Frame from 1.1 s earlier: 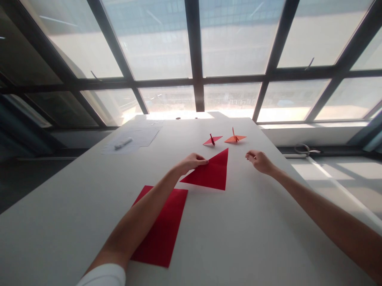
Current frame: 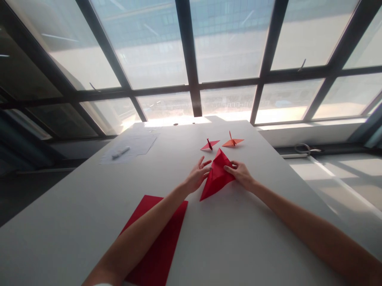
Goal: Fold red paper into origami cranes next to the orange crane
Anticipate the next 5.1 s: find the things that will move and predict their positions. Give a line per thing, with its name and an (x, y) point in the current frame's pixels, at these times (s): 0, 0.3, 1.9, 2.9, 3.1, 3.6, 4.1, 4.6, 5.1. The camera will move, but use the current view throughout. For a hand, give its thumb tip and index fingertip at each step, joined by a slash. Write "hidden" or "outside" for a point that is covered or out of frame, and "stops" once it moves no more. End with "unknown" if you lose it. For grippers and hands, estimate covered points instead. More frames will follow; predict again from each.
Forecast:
creased red origami paper: (218, 174) (219, 174) (216, 191) (215, 176) (215, 177) (213, 186) (212, 186) (215, 176) (214, 171)
right hand: (224, 166)/(224, 165) (225, 165)/(225, 165) (226, 168)/(222, 169) (225, 171)/(223, 168) (225, 170)/(223, 170) (221, 178)/(217, 175) (221, 180)/(217, 177) (224, 168)/(224, 169) (227, 166)/(224, 167)

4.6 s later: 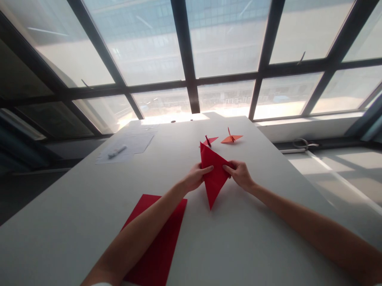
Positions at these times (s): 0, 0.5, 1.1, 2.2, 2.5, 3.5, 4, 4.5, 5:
creased red origami paper: (214, 173) (213, 168) (213, 168) (218, 165) (220, 164) (223, 158) (226, 156) (228, 153) (229, 153)
left hand: (213, 165)/(216, 163) (214, 165)/(213, 161) (214, 165)/(212, 161) (210, 160)/(214, 161) (212, 162)/(216, 165) (220, 171)/(221, 174) (223, 177)/(223, 182) (225, 180)/(223, 184) (226, 183)/(224, 186)
right hand: (222, 165)/(222, 166) (226, 163)/(223, 164) (227, 162)/(224, 164) (231, 159)/(230, 162) (232, 158)/(231, 160) (236, 154)/(235, 156) (239, 152)/(238, 154) (241, 151)/(240, 153) (241, 151)/(241, 152)

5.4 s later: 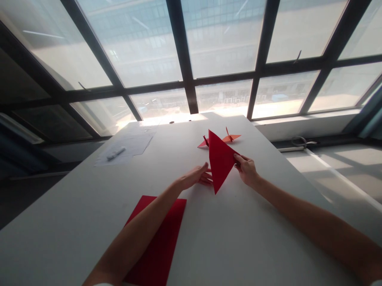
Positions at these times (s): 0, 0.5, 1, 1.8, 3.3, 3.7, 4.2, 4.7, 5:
creased red origami paper: (220, 160) (215, 173) (214, 175) (212, 179) (211, 179) (211, 175) stops
left hand: (211, 166)/(218, 175) (206, 160)/(210, 164) (202, 157)/(204, 158) (193, 153)/(196, 154) (188, 150)/(190, 151) (203, 157)/(204, 158) (193, 151)/(194, 151) (192, 150)/(196, 152) (200, 155)/(203, 158)
right hand: (233, 155)/(234, 156) (226, 162)/(226, 165) (224, 164)/(224, 167) stops

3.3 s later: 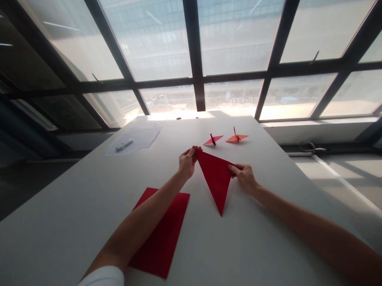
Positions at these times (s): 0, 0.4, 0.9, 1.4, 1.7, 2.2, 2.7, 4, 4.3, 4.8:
creased red origami paper: (217, 177) (217, 173) (216, 173) (217, 176) (218, 174) (217, 175) (216, 177) (228, 157) (230, 154) (220, 178)
left hand: (195, 146)/(197, 147) (210, 154)/(211, 155) (200, 147)/(201, 148) (199, 147)/(203, 149) (207, 152)/(210, 155) (202, 149)/(206, 150) (196, 149)/(198, 148) (226, 177)/(228, 181) (225, 176)/(227, 178) (228, 176)/(220, 155)
right hand: (229, 165)/(227, 169) (230, 163)/(228, 166) (229, 164)/(228, 167) (229, 164)/(228, 167) (230, 164)/(229, 167) (229, 164)/(228, 168) (228, 166)/(226, 169) (241, 154)/(241, 156) (243, 153)/(244, 155) (228, 164)/(228, 165)

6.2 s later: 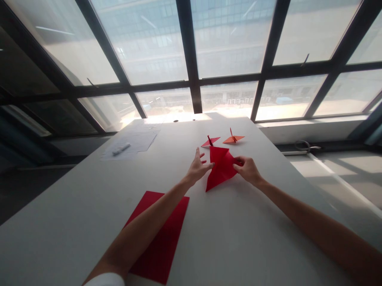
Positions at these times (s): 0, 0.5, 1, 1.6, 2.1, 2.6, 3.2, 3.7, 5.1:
creased red origami paper: (220, 167) (219, 153) (224, 183) (222, 186) (222, 186) (222, 184) (225, 178) (224, 177) (222, 186)
left hand: (213, 162)/(199, 147) (202, 153)/(202, 150) (204, 176)/(212, 172) (218, 193)/(222, 173) (218, 190)/(219, 172) (214, 185)/(217, 172) (209, 180)/(214, 177) (207, 178)/(210, 179) (217, 188)/(220, 175)
right hand: (234, 165)/(231, 161) (245, 154)/(245, 152) (247, 178)/(240, 177) (225, 189)/(219, 172) (229, 187)/(223, 173) (230, 183)/(224, 176) (240, 170)/(238, 172) (246, 166)/(246, 167) (227, 186)/(223, 177)

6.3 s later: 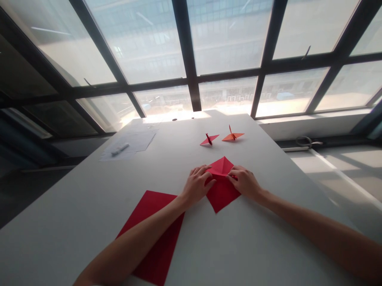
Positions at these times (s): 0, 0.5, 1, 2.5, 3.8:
left hand: (214, 180)/(213, 180) (219, 191)/(216, 179) (221, 195)/(215, 184) (214, 185)/(217, 177) (213, 182)/(214, 168)
right hand: (229, 175)/(229, 180) (229, 179)/(231, 185) (226, 183)/(222, 180) (226, 181)/(224, 174) (225, 182)/(223, 170)

